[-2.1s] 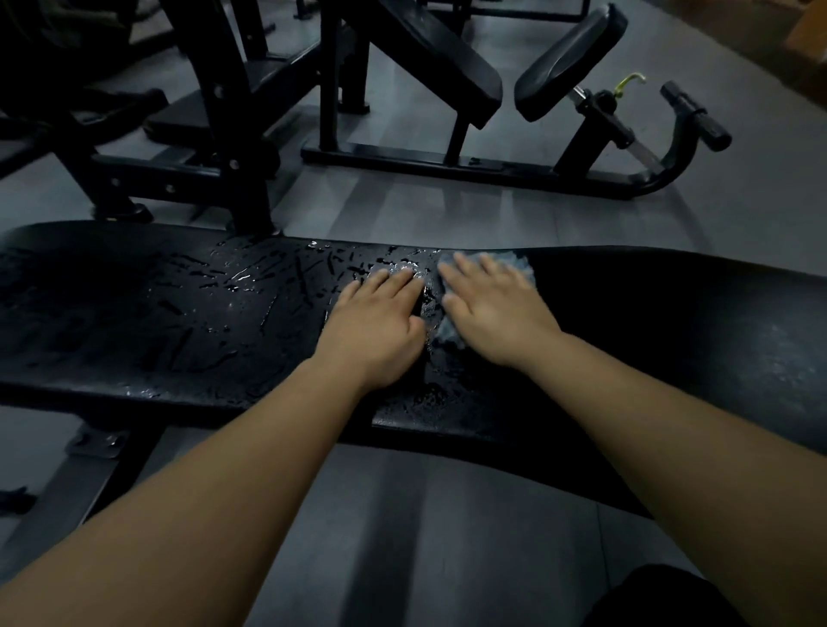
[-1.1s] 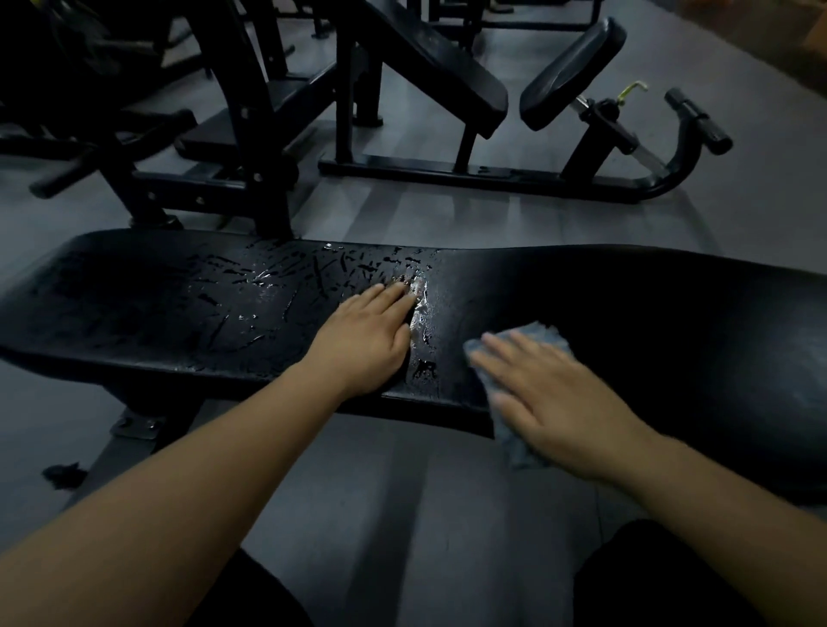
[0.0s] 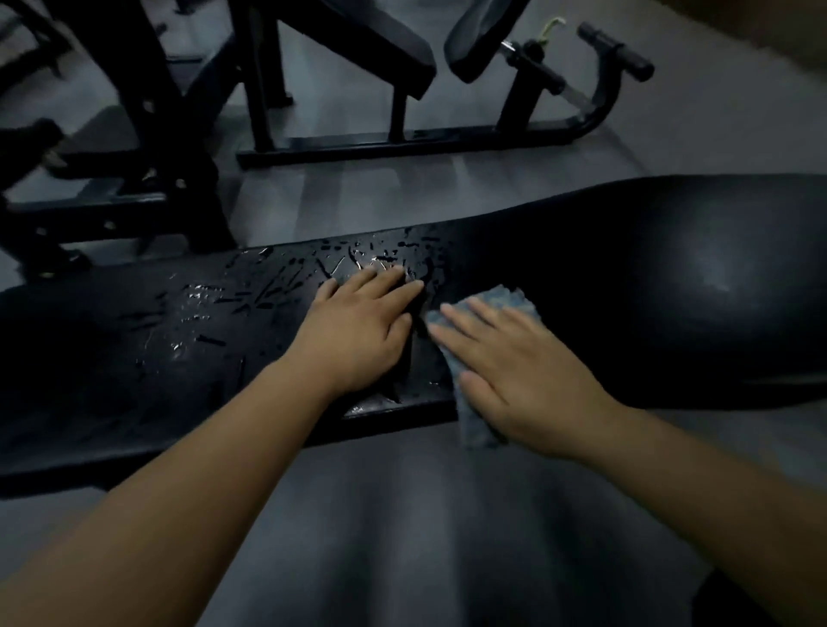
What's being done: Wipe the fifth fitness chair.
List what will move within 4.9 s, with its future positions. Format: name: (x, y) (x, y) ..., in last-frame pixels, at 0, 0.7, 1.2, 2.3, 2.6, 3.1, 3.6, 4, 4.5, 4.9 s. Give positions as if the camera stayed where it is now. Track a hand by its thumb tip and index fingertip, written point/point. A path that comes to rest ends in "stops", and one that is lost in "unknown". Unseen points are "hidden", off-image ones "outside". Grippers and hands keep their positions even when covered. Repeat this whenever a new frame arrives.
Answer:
blue-gray cleaning cloth: (481, 349) (465, 303) (429, 292) (428, 259) (438, 311) (375, 315) (337, 348) (334, 284) (312, 301) (273, 328)
left hand: (409, 312)/(420, 274) (387, 309)/(393, 269) (380, 308)/(379, 265) (342, 304)/(339, 265) (342, 307)/(340, 266) (303, 320)/(310, 277) (280, 324)/(286, 278) (277, 319)/(278, 279) (265, 307)/(266, 272) (209, 321)/(217, 278)
right hand: (465, 369)/(435, 321) (428, 297)/(442, 259) (392, 301)/(389, 259) (393, 261)/(393, 226) (416, 322)/(396, 278) (338, 324)/(342, 277) (302, 370)/(291, 317) (293, 294)/(287, 256) (283, 312)/(268, 272) (243, 343)/(223, 302)

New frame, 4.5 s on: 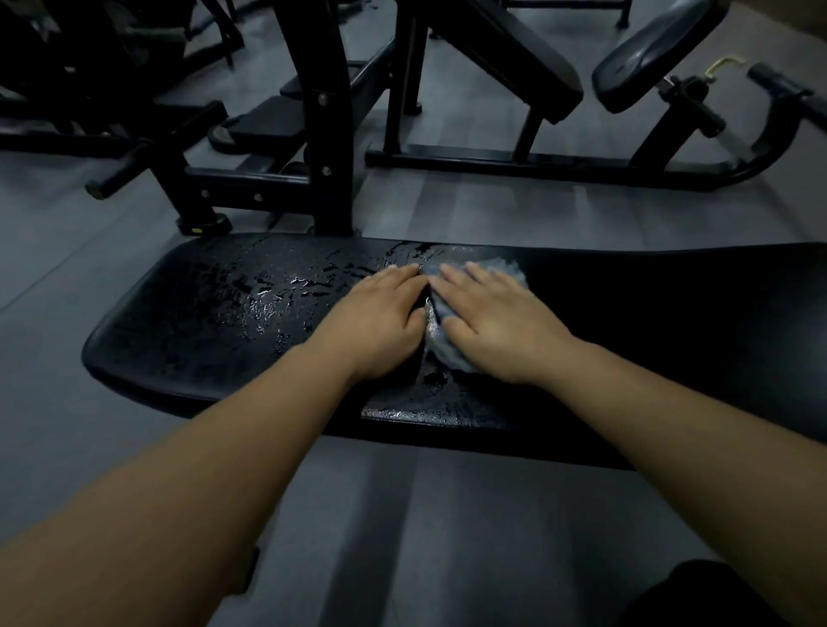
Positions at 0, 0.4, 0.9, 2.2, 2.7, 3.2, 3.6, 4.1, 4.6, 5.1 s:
blue-gray cleaning cloth: (470, 308) (435, 326) (459, 349) (409, 289) (353, 284) (348, 323) (329, 353) (348, 333) (328, 314) (274, 308)
left hand: (426, 304)/(425, 269) (380, 307)/(379, 267) (370, 308)/(371, 272) (322, 323)/(324, 280) (304, 316)/(299, 273) (270, 308)/(289, 272) (267, 305)/(275, 271) (243, 315)/(248, 280) (233, 315)/(237, 278) (222, 317)/(228, 278)
right hand: (445, 313)/(430, 270) (409, 335)/(389, 291) (442, 365)/(416, 314) (363, 294)/(373, 254) (318, 293)/(311, 260) (324, 327)/(311, 285) (309, 364)/(292, 314) (317, 337)/(306, 292) (289, 311)/(287, 266) (239, 312)/(236, 276)

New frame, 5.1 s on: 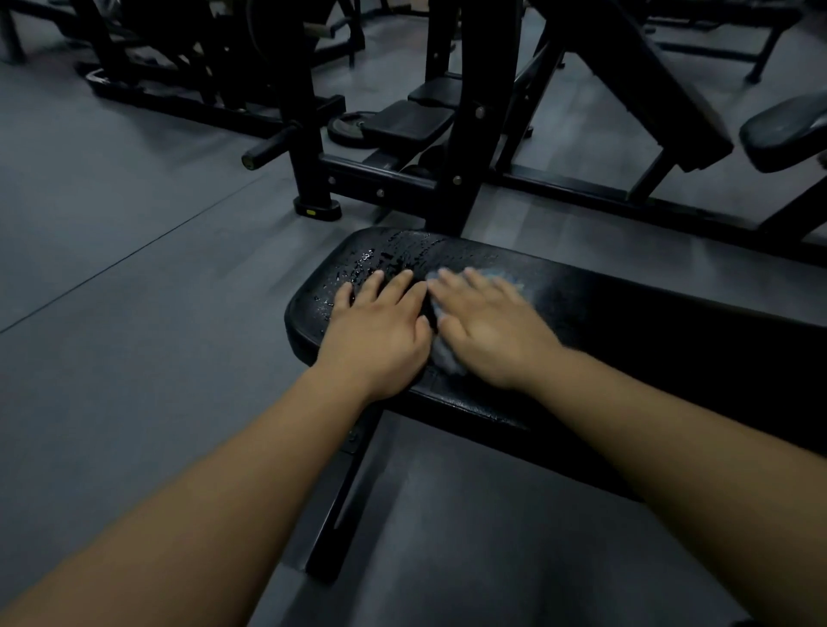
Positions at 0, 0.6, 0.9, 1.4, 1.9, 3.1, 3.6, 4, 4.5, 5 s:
blue-gray cleaning cloth: (468, 313) (486, 288) (461, 320) (460, 285) (418, 263) (397, 284) (356, 304) (338, 318) (439, 380) (500, 375)
left hand: (421, 311)/(422, 274) (400, 300)/(397, 269) (392, 299)/(393, 266) (375, 291)/(375, 261) (367, 292)/(359, 259) (343, 323)/(328, 289) (330, 357)/(288, 293) (312, 372)/(284, 300) (334, 358)/(337, 285) (434, 342)/(431, 287)
right hand: (442, 310)/(432, 273) (466, 275)/(456, 245) (454, 318)/(421, 278) (441, 280)/(429, 246) (389, 254)/(388, 227) (372, 283)/(360, 252) (330, 308)/(314, 271) (314, 327)/(296, 286) (428, 391)/(395, 337) (478, 414)/(456, 388)

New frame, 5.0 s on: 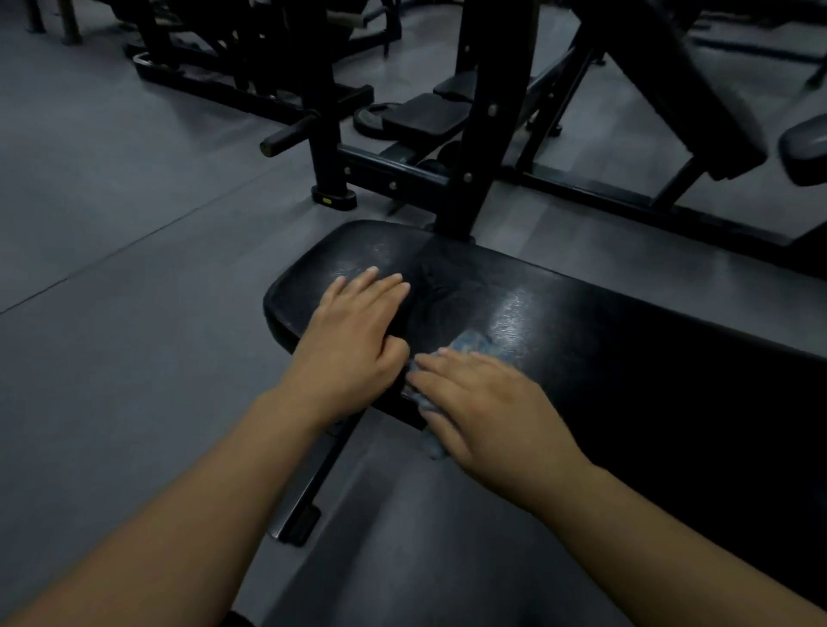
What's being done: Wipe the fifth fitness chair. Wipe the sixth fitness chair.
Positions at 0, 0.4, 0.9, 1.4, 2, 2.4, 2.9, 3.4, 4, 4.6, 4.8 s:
blue-gray cleaning cloth: (455, 372) (625, 272) hidden hidden hidden hidden hidden outside outside outside outside
left hand: (393, 334)/(404, 282) (579, 244)/(559, 171) unknown
right hand: (427, 407)/(414, 381) (606, 287)/(629, 262) unknown

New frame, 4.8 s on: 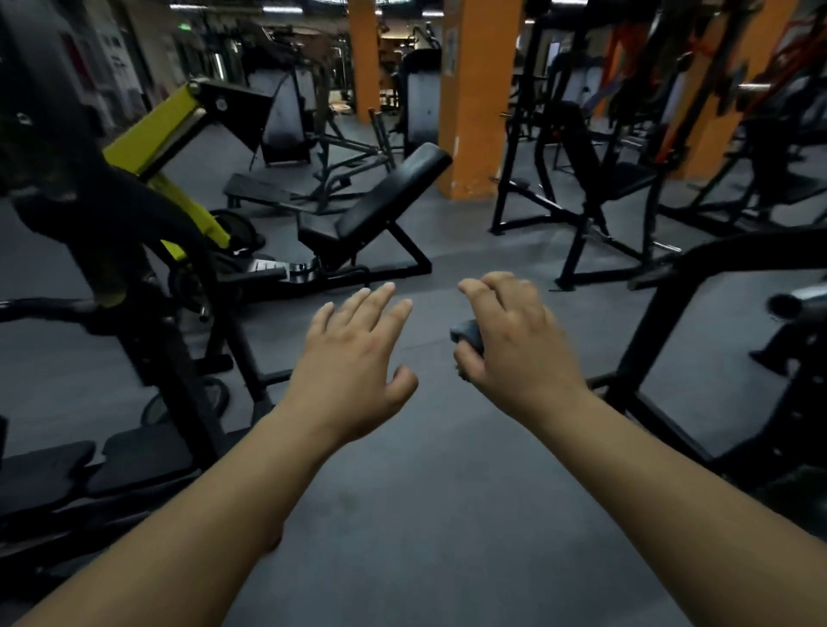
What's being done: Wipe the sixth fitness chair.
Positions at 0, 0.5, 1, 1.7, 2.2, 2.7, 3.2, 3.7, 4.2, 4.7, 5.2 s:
blue-gray cleaning cloth: (468, 339) (439, 180) (427, 145) (410, 131) (413, 135) (423, 149) (424, 156) (420, 162) (426, 153) stops
left hand: (409, 363)/(407, 292) (412, 189)/(410, 162) (414, 149)/(409, 134) (401, 133)/(399, 120) (404, 131)/(402, 122) (409, 144)/(411, 139) (414, 157)/(414, 151) stops
right hand: (465, 344)/(470, 291) (439, 182)/(440, 157) (426, 147)/(425, 130) (410, 132)/(409, 122) (413, 136)/(411, 128) (422, 149)/(426, 145) (419, 156)/(427, 151) (416, 163)/(420, 159) (422, 155)/(425, 152) (420, 147)/(425, 141) (415, 152)/(417, 149)

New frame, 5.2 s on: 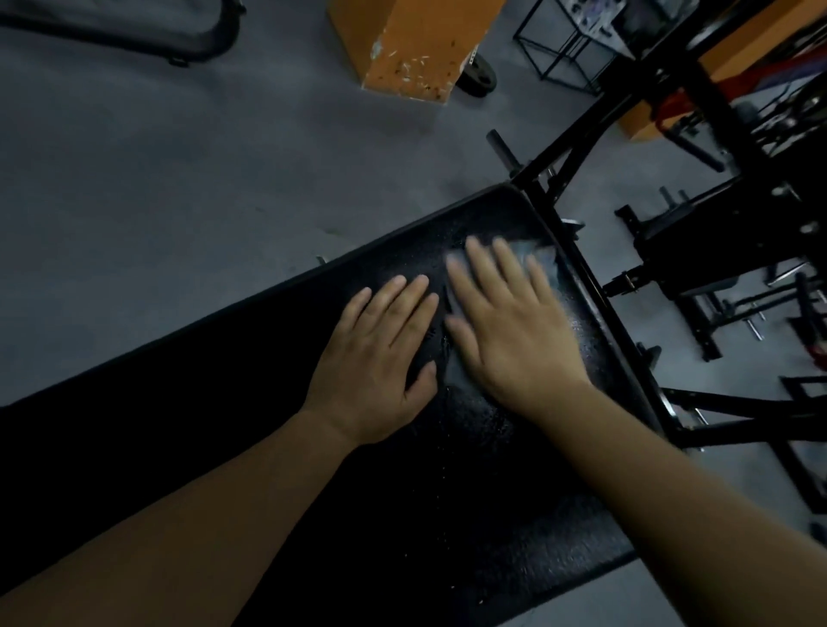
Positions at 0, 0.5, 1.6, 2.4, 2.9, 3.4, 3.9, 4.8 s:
blue-gray cleaning cloth: (504, 308) (517, 354) (493, 476) (482, 508) (510, 438) (492, 279) (433, 300) (430, 432)
left hand: (427, 359)/(422, 293) (416, 349)/(413, 301) (404, 385)/(393, 336) (403, 419)/(402, 367) (359, 430)/(369, 377) (347, 383)/(338, 328) (340, 377)/(336, 324) (324, 375)/(325, 324)
right hand: (457, 312)/(466, 256) (473, 371)/(461, 314) (457, 499)/(455, 433) (426, 537)/(459, 455) (459, 473)/(468, 399) (429, 290)/(461, 228) (385, 333)/(391, 269) (398, 481)/(385, 406)

